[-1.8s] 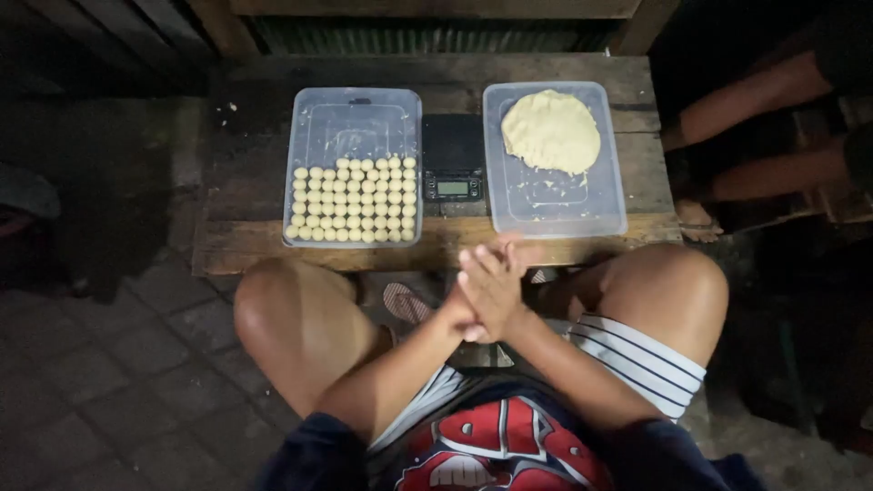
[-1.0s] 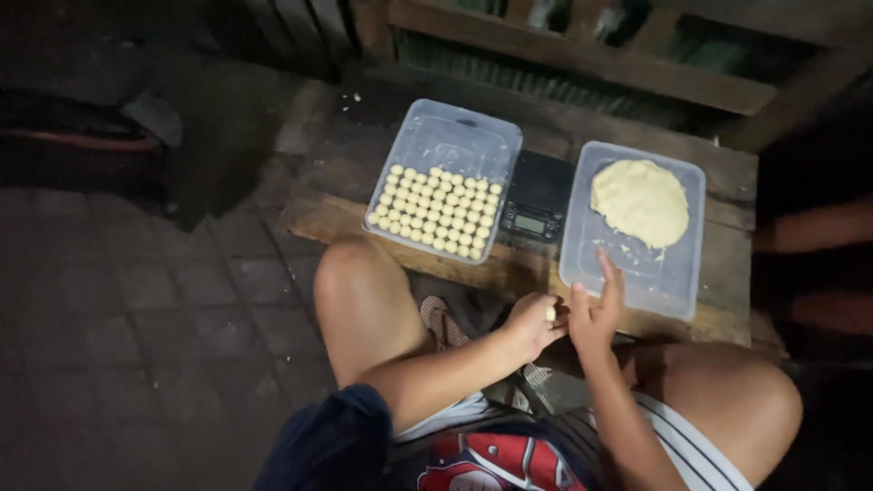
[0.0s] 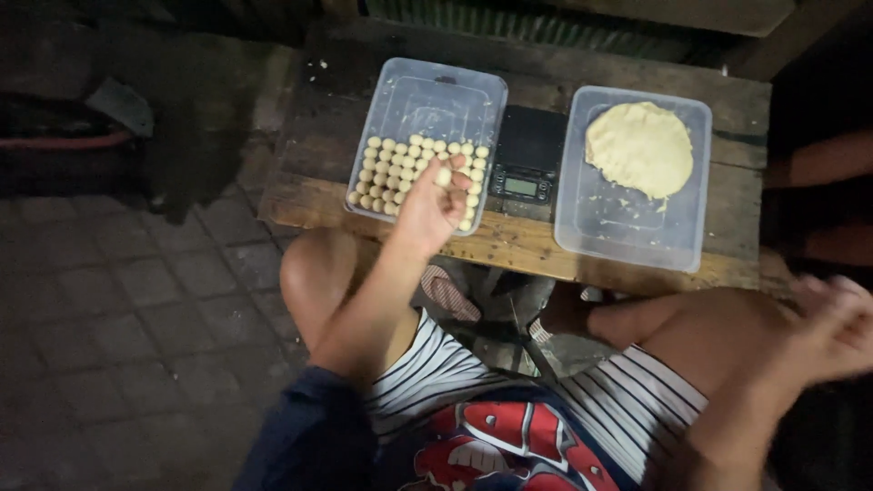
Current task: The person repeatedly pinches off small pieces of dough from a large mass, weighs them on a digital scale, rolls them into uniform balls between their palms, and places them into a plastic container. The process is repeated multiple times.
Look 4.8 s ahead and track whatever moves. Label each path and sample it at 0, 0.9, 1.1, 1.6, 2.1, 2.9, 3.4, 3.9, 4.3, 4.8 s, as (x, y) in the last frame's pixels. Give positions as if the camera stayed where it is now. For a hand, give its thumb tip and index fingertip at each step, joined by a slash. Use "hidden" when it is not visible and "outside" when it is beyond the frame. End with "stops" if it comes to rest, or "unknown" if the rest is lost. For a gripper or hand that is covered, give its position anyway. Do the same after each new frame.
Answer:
small dough ball: (442, 176) (389, 119) (399, 122) (406, 135) stops
left hand: (432, 155)/(460, 164) (396, 124)/(387, 120) (404, 126)/(400, 119) (397, 137)/(409, 133) (397, 130)/(397, 136) (576, 253)/(565, 248) (558, 247)/(560, 247) (559, 243)/(565, 240) (561, 237)/(567, 238) (586, 249)/(568, 239)
right hand: (838, 292)/(829, 282) (679, 245)/(668, 245) (667, 239)/(663, 236) (658, 233)/(654, 233) (659, 237)/(657, 234) (616, 198)/(628, 177) (588, 163)/(597, 151) (591, 164)/(601, 144) (589, 158)/(591, 155) (608, 178)/(616, 170)

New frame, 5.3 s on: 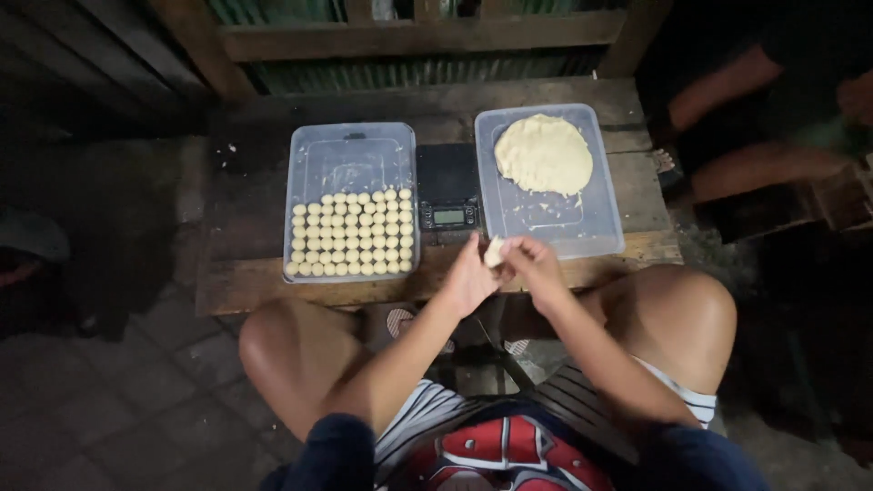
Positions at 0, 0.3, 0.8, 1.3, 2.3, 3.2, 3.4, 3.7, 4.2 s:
small dough ball: (494, 252) (477, 290) (437, 251) (452, 185) (446, 173) (446, 173) (446, 173) (446, 173) (456, 174)
left hand: (482, 232)/(502, 241) (482, 271)/(480, 269) (438, 252)/(434, 243) (445, 181)/(446, 177) (523, 183)/(523, 190) (526, 202)/(523, 191) (523, 186)/(519, 189) (522, 185)/(520, 187) (453, 173)/(449, 175)
right hand: (506, 243)/(506, 245) (479, 291)/(476, 284) (524, 246)/(537, 229) (530, 242)/(558, 224) stops

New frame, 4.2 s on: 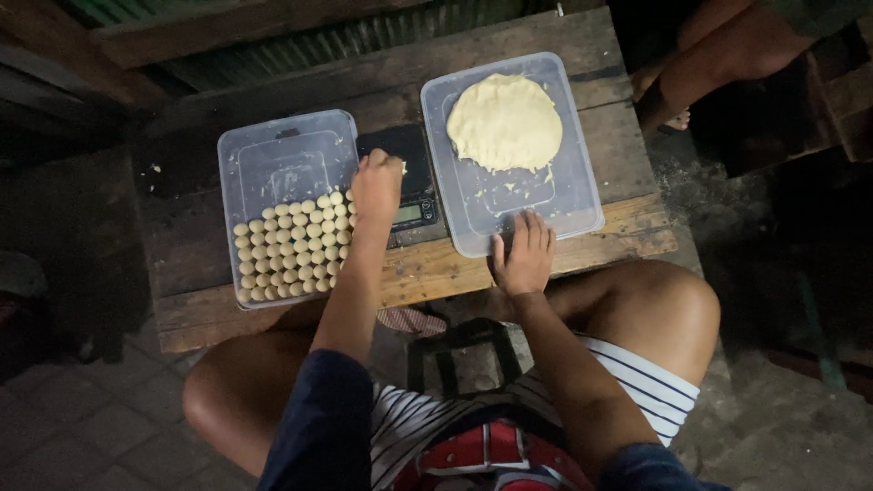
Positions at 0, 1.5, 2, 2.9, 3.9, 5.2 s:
small dough ball: (402, 166) hidden hidden hidden hidden (311, 256)
left hand: (399, 166)/(396, 169) (430, 299)/(436, 299) (463, 302)/(461, 304) (458, 289)/(450, 273) (451, 356)/(434, 314) (293, 241)/(307, 249)
right hand: (495, 235)/(517, 216) (422, 401)/(413, 298) (408, 411)/(403, 322) (435, 358)/(450, 272) (442, 347)/(435, 285) (488, 265)/(498, 235)

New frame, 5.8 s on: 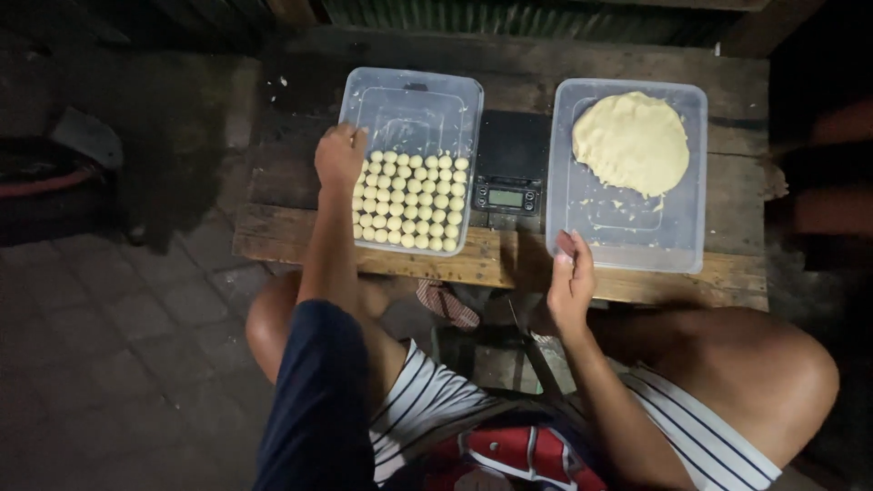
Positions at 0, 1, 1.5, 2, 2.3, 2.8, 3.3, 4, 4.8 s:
left hand: (361, 133)/(355, 140) (375, 149)/(366, 140) (442, 299)/(436, 280) (398, 433)/(394, 421) (382, 401)/(375, 385) (331, 331)/(313, 335) (430, 319)/(431, 286) (421, 193)/(415, 175) (431, 197)/(428, 178)
right hand: (564, 257)/(575, 233) (549, 258)/(561, 233) (584, 274)/(597, 259) (716, 363)/(729, 366) (734, 386)/(753, 391) (751, 374)/(755, 362) (550, 250)/(551, 245) (537, 157)/(552, 164) (533, 177)/(550, 184)

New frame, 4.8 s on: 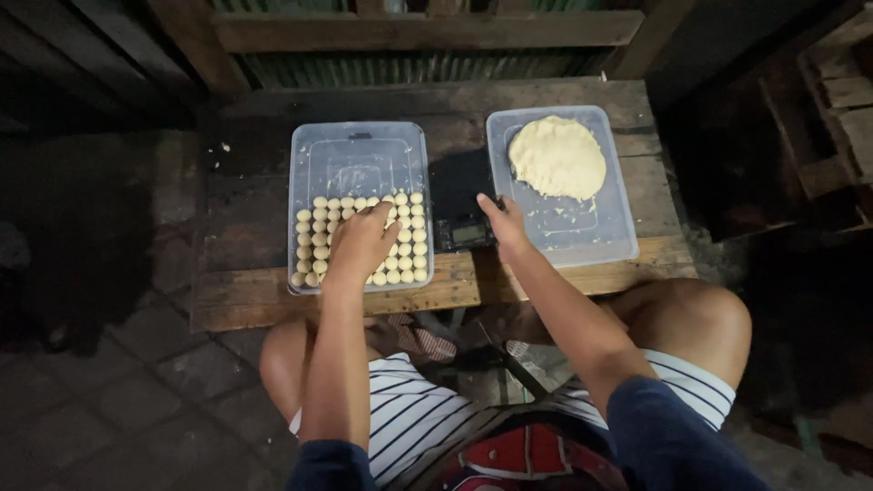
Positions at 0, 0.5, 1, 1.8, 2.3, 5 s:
rectangular black scale with green display: (461, 200) (564, 261) (691, 309) outside outside hidden
left hand: (398, 225)/(391, 209) (400, 235)/(391, 218) (414, 260)/(405, 245) (524, 322)/(525, 309) (531, 330)/(531, 317) (397, 339)/(387, 330)
right hand: (483, 195)/(498, 200) (578, 254)/(579, 259) (681, 308)/(696, 316) (856, 419)/(854, 414) outside unknown

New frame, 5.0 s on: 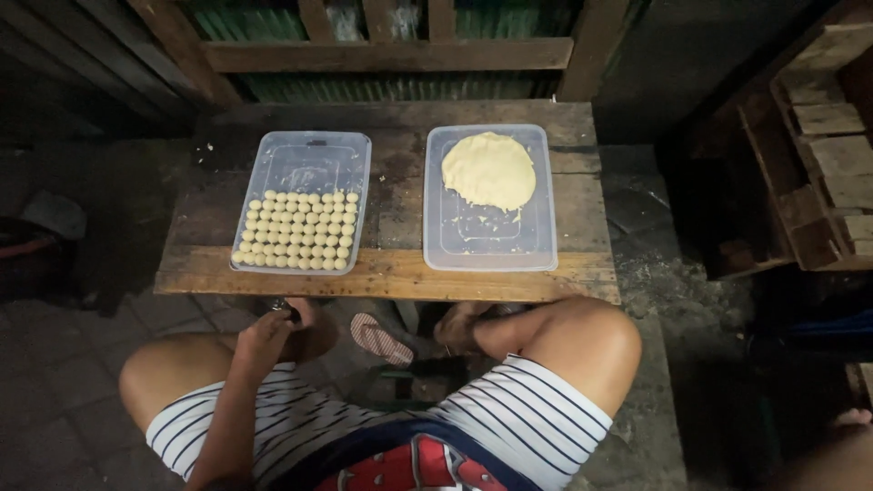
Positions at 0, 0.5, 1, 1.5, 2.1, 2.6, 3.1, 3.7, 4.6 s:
rounded black scale with lit digits: hidden hidden hidden (725, 337) (425, 294) (362, 247) (380, 224) (380, 216) (368, 209)
left hand: (289, 319)/(288, 313) (294, 322)/(296, 316) (289, 322)/(293, 310) (379, 313)/(385, 300) (382, 296)/(386, 286) (365, 264)/(357, 262) (377, 250)/(368, 249) (351, 260)/(353, 259) (234, 224)/(235, 223)

